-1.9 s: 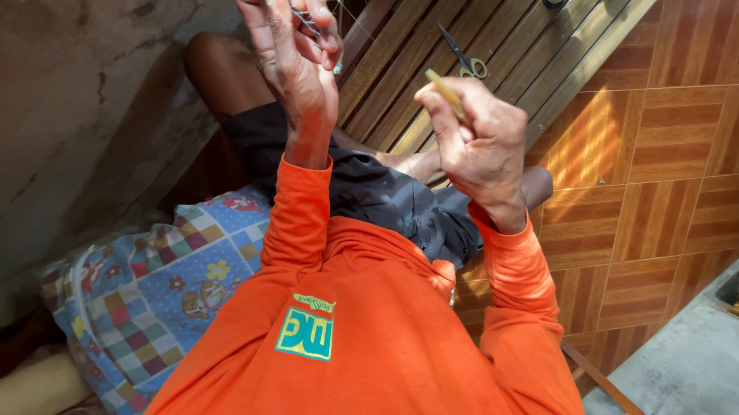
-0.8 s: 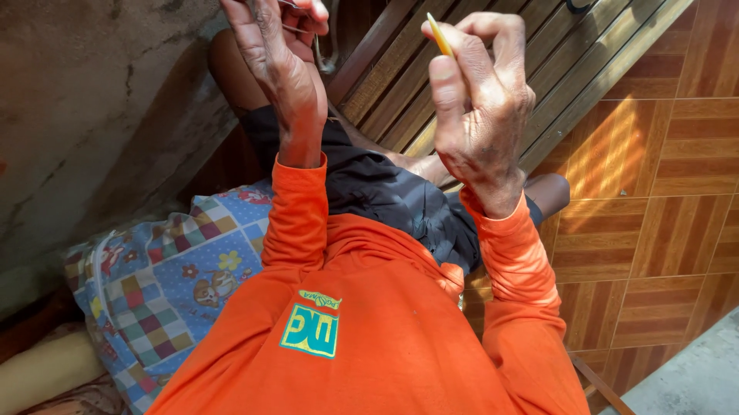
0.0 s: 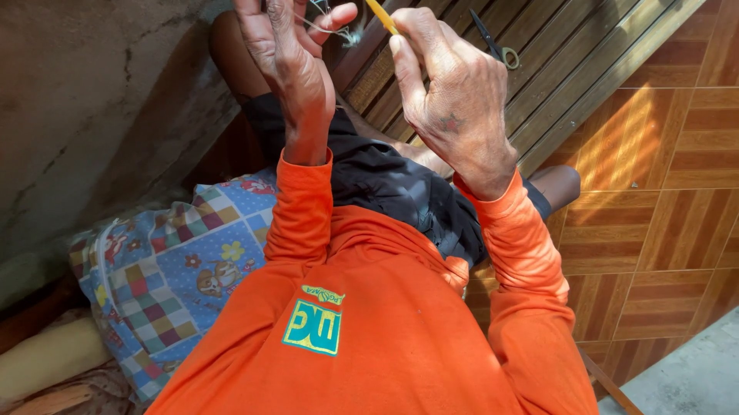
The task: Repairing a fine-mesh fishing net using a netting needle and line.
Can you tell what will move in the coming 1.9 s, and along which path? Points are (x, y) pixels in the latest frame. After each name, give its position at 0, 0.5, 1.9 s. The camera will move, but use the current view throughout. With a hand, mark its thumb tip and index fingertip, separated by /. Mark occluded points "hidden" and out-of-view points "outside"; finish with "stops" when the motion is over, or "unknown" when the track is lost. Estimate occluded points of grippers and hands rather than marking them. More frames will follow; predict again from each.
yellow netting needle: (382, 16) (362, 26) (371, 30)
fine-mesh fishing net: (330, 18) (338, 30) (342, 41)
left hand: outside outside (305, 2)/outside
right hand: (401, 38)/(396, 19) (380, 52)/(378, 53) (383, 51)/(373, 65)

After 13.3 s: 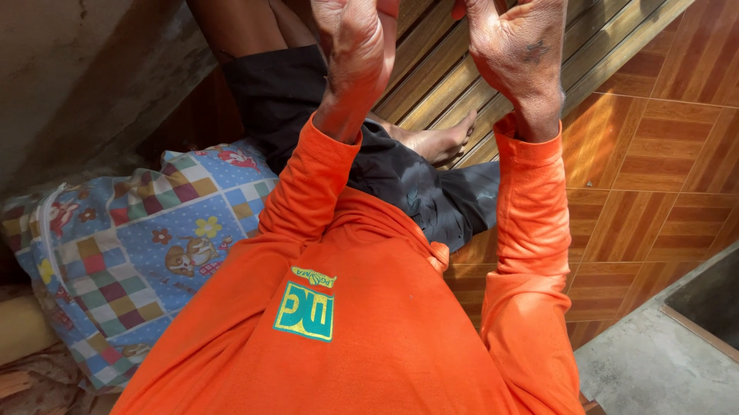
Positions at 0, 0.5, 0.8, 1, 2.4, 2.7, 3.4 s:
yellow netting needle: hidden hidden hidden outside (684, 46) (532, 32) (580, 4)

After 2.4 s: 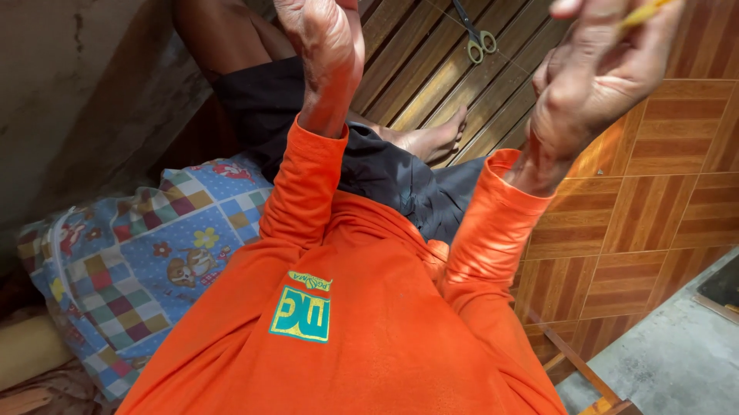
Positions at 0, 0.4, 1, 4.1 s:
yellow netting needle: (642, 14) (490, 17) outside hidden
right hand: (635, 2)/outside (463, 23)/(466, 20) outside outside

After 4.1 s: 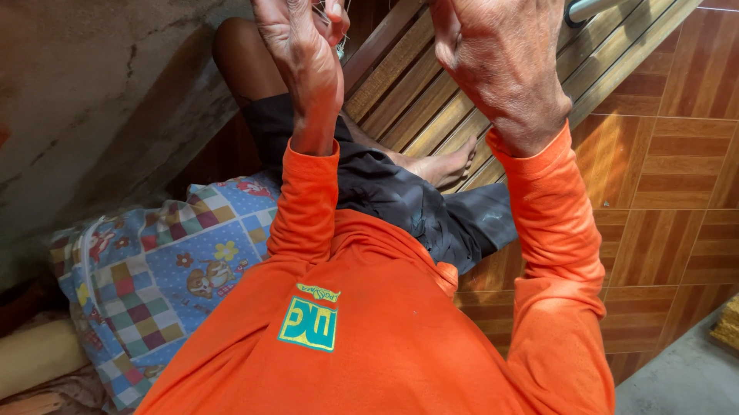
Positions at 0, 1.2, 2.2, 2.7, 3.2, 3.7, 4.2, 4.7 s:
yellow netting needle: hidden hidden hidden hidden hidden (421, 58) (496, 175) (555, 65)
fine-mesh fishing net: (333, 18) (328, 19) (331, 20) (332, 28) (356, 44) (395, 15) (368, 19) (377, 54)
left hand: outside outside/(303, 0) outside outside/(318, 29) outside/(334, 7) (344, 3)/outside (336, 3)/outside (344, 10)/outside
right hand: outside (480, 37)/(485, 43) (489, 72)/(490, 71) unknown

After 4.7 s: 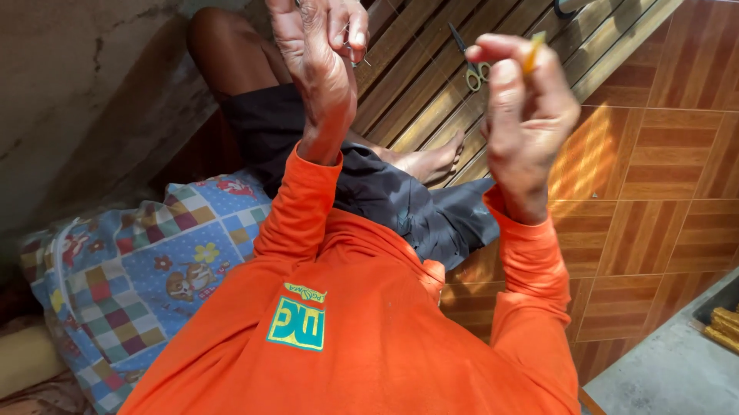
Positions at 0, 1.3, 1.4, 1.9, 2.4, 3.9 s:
yellow netting needle: (531, 58) (424, 133) (424, 131) (411, 135) (397, 135) (400, 30)
fine-mesh fishing net: (351, 44) (367, 44) (366, 39) (364, 32) (361, 32) (340, 17)
left hand: outside (342, 23)/outside (348, 19)/outside (368, 21)/(347, 37) (392, 54)/(347, 37) (367, 27)/(330, 26)
right hand: (521, 61)/(500, 43) (408, 127)/(404, 119) (408, 125)/(404, 117) (397, 125)/(391, 119) (393, 124)/(378, 113) (398, 32)/(387, 29)

